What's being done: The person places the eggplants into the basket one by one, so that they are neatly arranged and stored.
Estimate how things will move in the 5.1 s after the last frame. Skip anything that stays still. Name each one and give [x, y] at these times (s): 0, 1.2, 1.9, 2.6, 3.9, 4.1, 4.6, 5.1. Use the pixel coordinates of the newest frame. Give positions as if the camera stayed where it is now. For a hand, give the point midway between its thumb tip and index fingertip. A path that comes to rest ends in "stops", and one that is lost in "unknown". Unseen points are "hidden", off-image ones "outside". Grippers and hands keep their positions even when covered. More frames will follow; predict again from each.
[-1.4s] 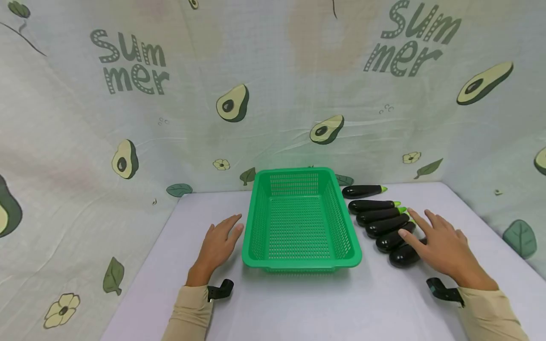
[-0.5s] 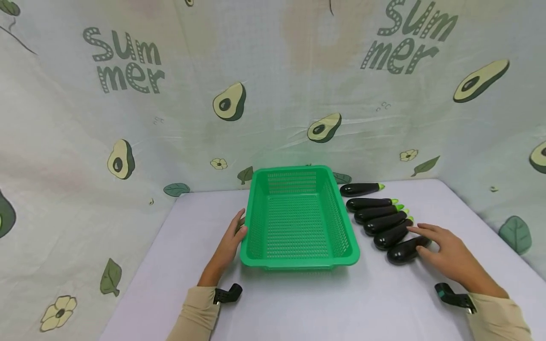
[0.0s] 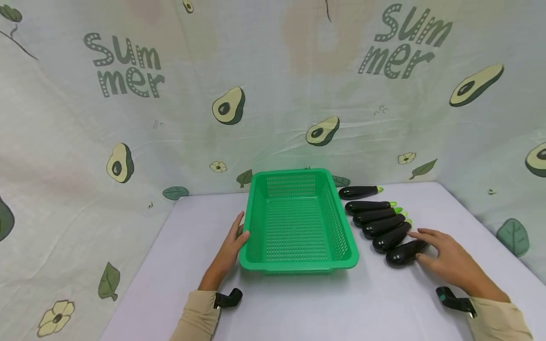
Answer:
dark purple eggplant with green stem: [406, 253] [404, 253] [403, 253] [405, 250] [387, 223] [382, 219] [368, 209] [366, 204]
right hand: [420, 250] [414, 256] [411, 258] [409, 254] [395, 229] [391, 224] [377, 214] [377, 208]

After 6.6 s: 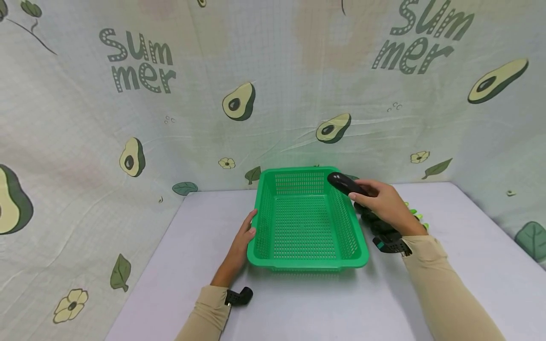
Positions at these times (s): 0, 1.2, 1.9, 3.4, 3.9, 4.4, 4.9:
dark purple eggplant with green stem: [349, 186] [316, 175] [305, 172] [296, 182] [295, 186] [296, 187] [297, 193]
right hand: [356, 190] [323, 177] [311, 172] [299, 183] [299, 185] [300, 188] [301, 191]

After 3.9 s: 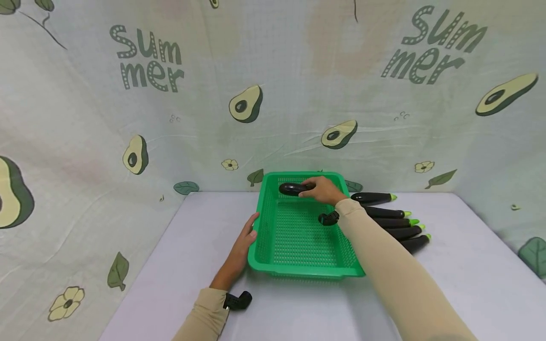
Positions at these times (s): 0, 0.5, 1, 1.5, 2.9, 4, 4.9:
right hand: [303, 190] [304, 192] [304, 196] [302, 197] [302, 192] [348, 182] [377, 202]

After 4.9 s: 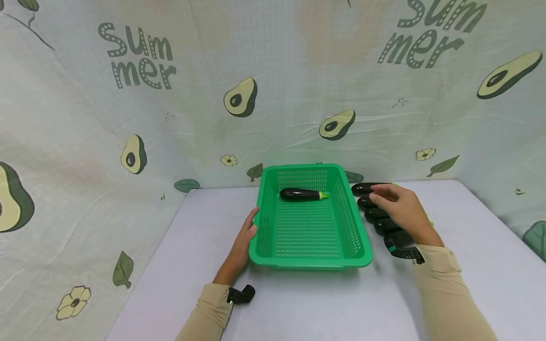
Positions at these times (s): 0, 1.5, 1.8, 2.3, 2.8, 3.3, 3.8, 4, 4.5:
right hand: [377, 193] [415, 214] [418, 218] [421, 226] [417, 233] [414, 240] [414, 243] stops

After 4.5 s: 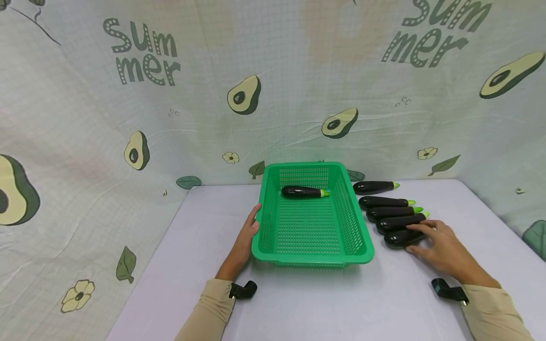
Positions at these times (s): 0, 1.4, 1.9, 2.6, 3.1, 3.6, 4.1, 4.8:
dark purple eggplant with green stem: [405, 236] [407, 228] [408, 220] [404, 215] [394, 205] [394, 203] [388, 199] [384, 198]
right hand: [415, 243] [414, 231] [416, 225] [413, 217] [403, 208] [404, 205] [398, 201] [393, 200]

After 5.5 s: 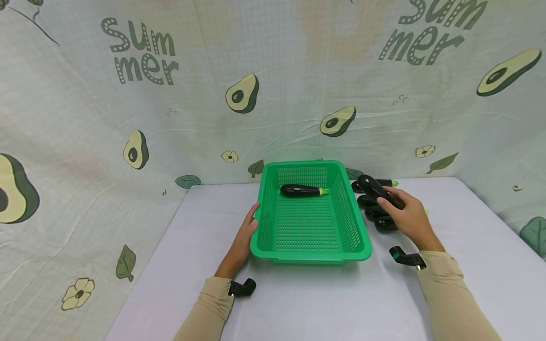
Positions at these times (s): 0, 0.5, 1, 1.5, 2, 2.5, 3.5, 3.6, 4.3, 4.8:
dark purple eggplant with green stem: [378, 191] [375, 190] [369, 187] [354, 179] [348, 177] [338, 174] [317, 175] [315, 175] [307, 176] [302, 177]
right hand: [387, 194] [383, 193] [377, 190] [364, 183] [357, 180] [346, 176] [324, 177] [323, 177] [314, 179] [309, 180]

